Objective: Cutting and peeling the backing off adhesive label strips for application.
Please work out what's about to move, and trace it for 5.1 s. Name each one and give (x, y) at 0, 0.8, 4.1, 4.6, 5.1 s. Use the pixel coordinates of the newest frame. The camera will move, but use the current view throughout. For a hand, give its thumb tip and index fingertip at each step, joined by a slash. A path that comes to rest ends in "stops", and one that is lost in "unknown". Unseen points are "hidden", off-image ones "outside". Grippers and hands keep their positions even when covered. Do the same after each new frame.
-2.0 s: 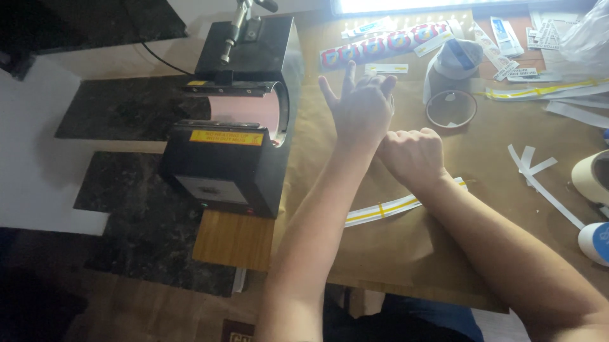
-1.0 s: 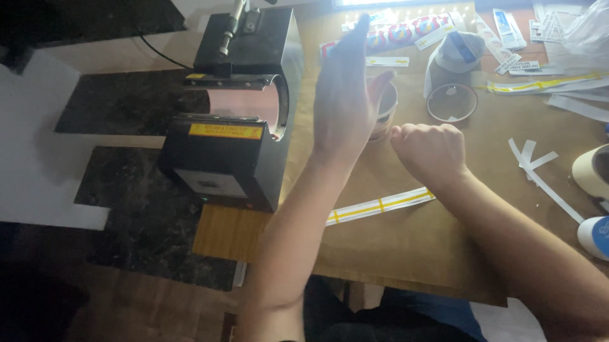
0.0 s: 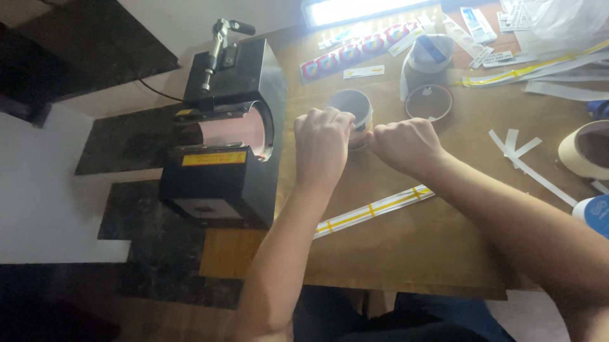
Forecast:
blue lanyard: (599, 108) (599, 108) hidden (326, 85) (327, 90)
left hand: (351, 125)/(352, 121) (381, 132)/(384, 129) (382, 182)/(360, 185) (314, 113)/(325, 103) (351, 125)/(352, 108)
right hand: (377, 140)/(387, 146) (503, 198)/(493, 193) unknown

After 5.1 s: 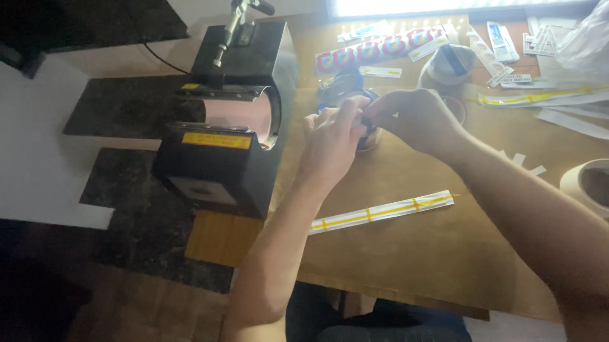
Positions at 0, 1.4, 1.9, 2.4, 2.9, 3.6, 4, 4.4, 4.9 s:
blue lanyard: (341, 87) (355, 82) (358, 81) (357, 81) (360, 80) (361, 79) (361, 77) (361, 79) (355, 80)
left hand: (360, 127)/(364, 110) (371, 130)/(366, 129) (373, 127)/(370, 124) (364, 126)/(368, 129) (365, 126)/(369, 130) (367, 123)/(368, 129) (369, 124)/(368, 128) (374, 133)/(366, 120) (363, 129)/(363, 128)
right hand: (372, 121)/(369, 115) (385, 139)/(393, 147) (389, 135)/(396, 157) (388, 131)/(396, 154) (389, 132)/(394, 155) (395, 133)/(399, 154) (398, 139)/(394, 154) (394, 139)/(391, 145) (381, 138)/(377, 146)

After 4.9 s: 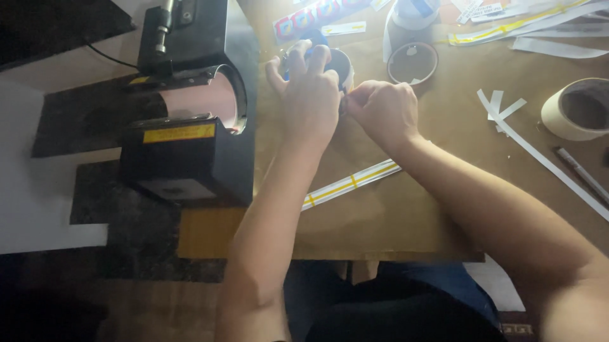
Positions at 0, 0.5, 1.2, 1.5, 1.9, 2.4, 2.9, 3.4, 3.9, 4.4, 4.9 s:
blue lanyard: (312, 40) (309, 53) (308, 41) (310, 42) (310, 43) (285, 78) (274, 112) (274, 112) (274, 112) (301, 70) (332, 22)
white ribbon with printed name: (349, 84) (346, 86) (342, 89) (344, 83) (346, 73) (342, 65) (301, 62) (298, 136) (420, 61) (379, 60) (368, 104)
white printed mug: (339, 72) (339, 72) (331, 80) (329, 82) (327, 83) (317, 84) (317, 84) (317, 84) (317, 84) (338, 78) (337, 85)
left hand: (329, 92)/(329, 92) (328, 98)/(329, 91) (315, 96)/(317, 100) (314, 98)/(315, 99) (313, 95)/(313, 94) (287, 113)/(274, 109) (308, 171)/(295, 175) (315, 180)/(293, 183) (299, 140)/(290, 141) (335, 43)/(334, 21) (352, 50)/(332, 23)
right hand: (349, 99)/(348, 109) (342, 93)/(346, 107) (364, 96)/(366, 99) (376, 87)/(378, 92) (383, 75)/(384, 80) (371, 67)/(373, 70) (293, 32)/(312, 36) (317, 109)/(321, 104) outside (374, 65)/(366, 57) (343, 79)/(343, 72)

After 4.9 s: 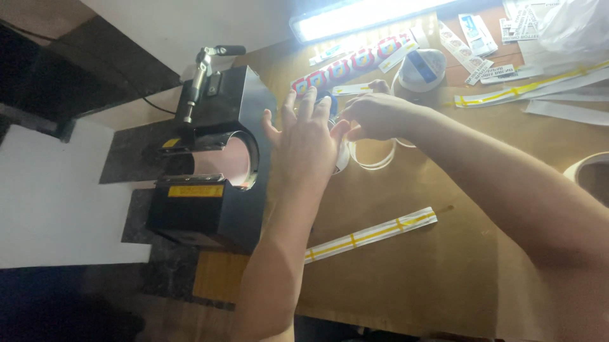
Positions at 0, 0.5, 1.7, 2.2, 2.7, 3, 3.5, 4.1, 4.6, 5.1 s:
blue lanyard: (325, 101) (291, 184) stops
white ribbon with printed name: (371, 163) (369, 156) (410, 176) (408, 241) (415, 251) (426, 252) (431, 246) (430, 250) (422, 246) (417, 244)
paper backing strip with yellow tape: hidden hidden hidden (417, 239) (418, 252) (429, 251) (439, 243) (443, 245) (419, 255) (432, 251)
white printed mug: (339, 147) (339, 147) (312, 153) stops
left hand: (345, 124)/(326, 100) (337, 127)/(327, 85) (430, 208)/(417, 177) (391, 260)/(423, 236) (387, 275)/(415, 251) (408, 272)/(422, 261) (434, 247)/(435, 251) (432, 239)/(430, 245) (427, 226)/(426, 236) (427, 224)/(423, 230)
right hand: (345, 140)/(347, 133) (354, 130)/(358, 128) (412, 153)/(415, 149) (481, 214)/(440, 193) (452, 237)/(456, 224) (448, 239)/(456, 227) (455, 238)/(460, 228) (462, 235)/(460, 238) (446, 255)/(447, 263) (442, 262)/(442, 273)

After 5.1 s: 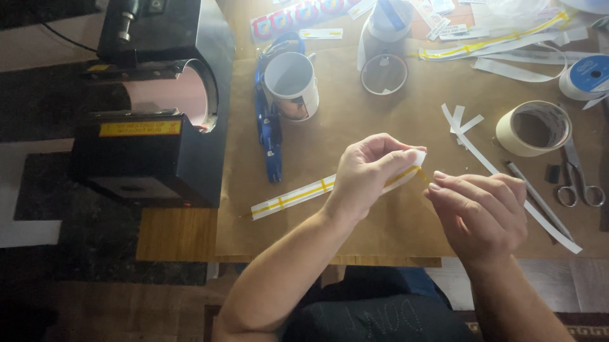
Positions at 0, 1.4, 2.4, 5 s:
white ribbon with printed name: (404, 173) (404, 181) (391, 155) (264, 59)
paper backing strip with yellow tape: (421, 177) (399, 204) (401, 208) (500, 159)
left hand: (416, 152)/(412, 159) (420, 152)/(421, 154) (404, 104)/(403, 107) (241, 96)/(230, 101)
right hand: (432, 185)/(430, 196) (427, 206)/(424, 215) (446, 264)/(441, 255) (532, 170)/(536, 142)

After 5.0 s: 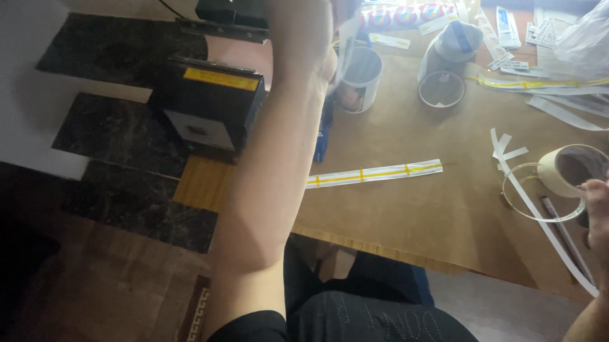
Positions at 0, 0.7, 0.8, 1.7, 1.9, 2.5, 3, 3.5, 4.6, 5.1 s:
white ribbon with printed name: (344, 48) (366, 76) (365, 82) (440, 104) (475, 111) (454, 147) (450, 197) (424, 216) (423, 215) (421, 210)
paper backing strip with yellow tape: (538, 195) (521, 190) (519, 191) (504, 194) stops
left hand: (313, 76)/(302, 78) (387, 10)/(354, 21) (387, 8)/(353, 19) (490, 50)/(487, 55) (502, 75)/(499, 90) (388, 127)/(433, 149) (396, 177)/(405, 190) (362, 209)/(379, 213) (349, 218)/(352, 201) (346, 216)/(347, 202)
right hand: (568, 211)/(579, 185) (546, 164)/(543, 127) (537, 163)/(549, 117) (473, 134)/(477, 103) (458, 120)/(475, 148) (489, 116)/(488, 103) (494, 175)/(492, 169) (489, 211)/(468, 202) (487, 218)/(492, 211) (485, 214)/(481, 204)

